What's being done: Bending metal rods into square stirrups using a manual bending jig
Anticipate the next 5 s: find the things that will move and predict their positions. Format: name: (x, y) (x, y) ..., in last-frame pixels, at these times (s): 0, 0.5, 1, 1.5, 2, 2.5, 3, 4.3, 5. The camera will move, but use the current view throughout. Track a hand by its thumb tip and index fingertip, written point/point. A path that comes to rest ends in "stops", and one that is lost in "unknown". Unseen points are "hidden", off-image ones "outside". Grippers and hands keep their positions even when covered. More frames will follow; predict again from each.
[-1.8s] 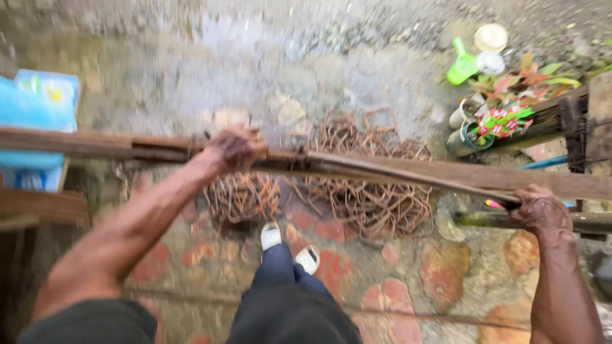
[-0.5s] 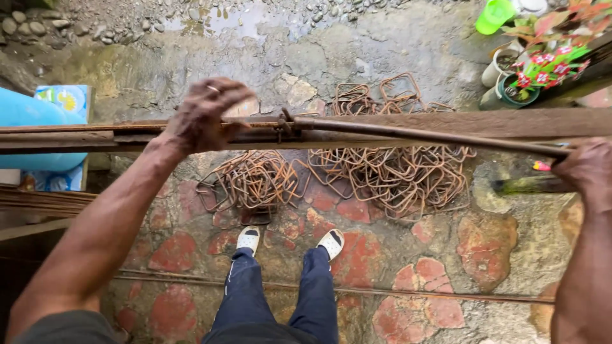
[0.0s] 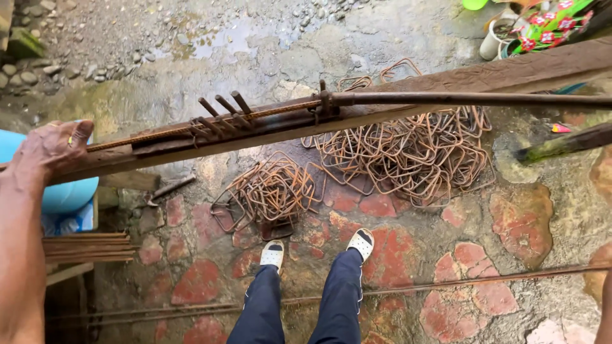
metal pipe lever: (502, 130) (527, 161) (470, 280) (351, 281) (355, 284) outside (360, 287) (270, 234) (219, 212)
rusty ribbed rebar rod: (134, 140) (154, 130) (149, 133) (159, 134) (164, 134) (150, 139) (138, 142) (140, 143) (147, 141)
left hand: (94, 121)/(87, 128) (109, 123)/(106, 147) (120, 136)/(99, 150) (128, 135)/(114, 151) (134, 135)/(138, 141) (119, 149)/(122, 153) (121, 145)/(122, 141) (115, 145)/(121, 151) (123, 143)/(124, 152)

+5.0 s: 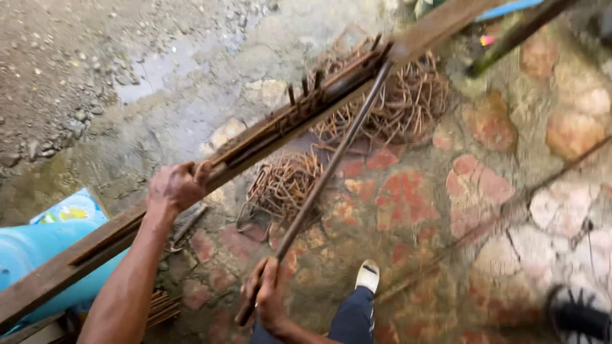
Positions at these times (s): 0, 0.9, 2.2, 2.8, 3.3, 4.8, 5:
metal pipe lever: (318, 189) (407, 166) (511, 122) (526, 113) (537, 123) (572, 118) (561, 107)
rusty ribbed rebar rod: (225, 158) (210, 167) (222, 163) (302, 226) (342, 184) (391, 188) (400, 171)
left hand: (212, 164)/(202, 179) (208, 167)/(196, 173) (282, 149)/(295, 146) (301, 268)/(296, 275) (356, 184)/(327, 205) (272, 216)/(289, 211) (333, 181)/(344, 186)
right hand: (279, 260)/(264, 268) (398, 150)/(396, 169) (505, 129)/(519, 141) (522, 114)/(541, 122) (543, 119)/(547, 127) (526, 130)/(553, 132) (518, 125)/(549, 121)

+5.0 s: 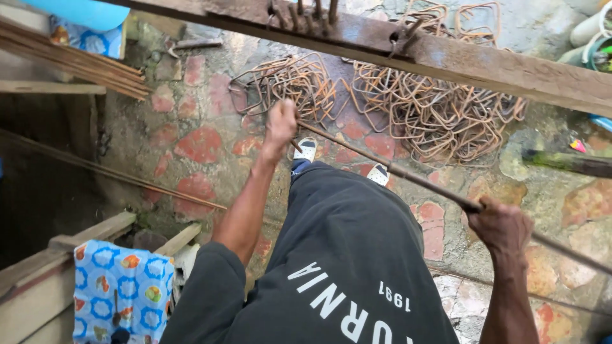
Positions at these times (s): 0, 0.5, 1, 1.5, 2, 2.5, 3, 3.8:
metal pipe lever: (502, 222) (572, 128) (577, 64) (573, 76) (569, 74) (567, 73) (581, 71) (555, 63)
rusty ribbed rebar rod: (344, 145) (415, 65) (400, 18) (385, 31) (380, 30) (377, 28) (379, 26) (373, 21)
left hand: (287, 100)/(292, 112) (341, 73)/(351, 69) (326, 29)/(334, 28) (326, 38)/(332, 41) (329, 38)/(338, 44) (326, 36)/(336, 44) (327, 34)/(337, 41) (309, 62)/(313, 61)
right hand: (463, 203)/(484, 222) (551, 127)/(566, 134) (536, 70)/(585, 48) (517, 79)/(563, 47) (543, 86)/(577, 54) (555, 80)/(565, 66) (559, 77)/(570, 66) (549, 109)/(608, 90)

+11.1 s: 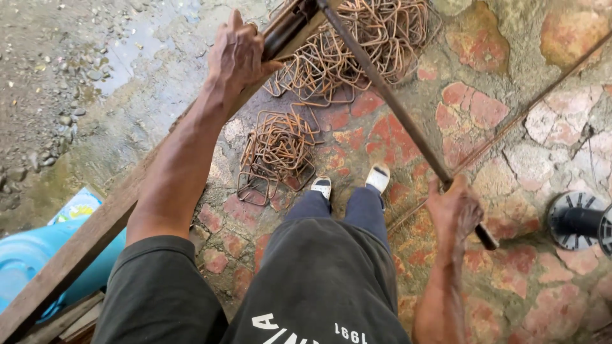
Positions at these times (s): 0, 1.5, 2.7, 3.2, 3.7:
metal pipe lever: (406, 122) hidden hidden hidden (435, 173)
rusty ribbed rebar rod: (311, 4) (391, 109) hidden hidden (353, 57)
left hand: (286, 70)/(249, 56) (288, 62)/(250, 55) (330, 190)/(324, 195) (338, 208)/(330, 215) (324, 200)/(317, 208)

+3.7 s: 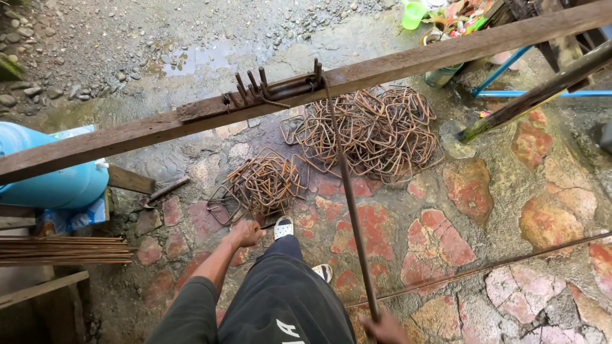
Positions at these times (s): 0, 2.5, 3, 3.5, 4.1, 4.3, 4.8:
metal pipe lever: (361, 250) (454, 217) (437, 125) (421, 42) (413, 52) (428, 51) (419, 53)
rusty ribbed rebar rod: (336, 129) (313, 109) (270, 55) (293, 76) (289, 79) (292, 80) (295, 78)
left hand: (264, 231)/(253, 233) (262, 113)/(275, 120) (253, 98)/(262, 94) (262, 109)/(269, 105) (270, 117)/(281, 119) (277, 138)/(283, 136) (294, 122)/(264, 111)
right hand: (356, 316)/(366, 328) (518, 300)/(532, 274) unknown

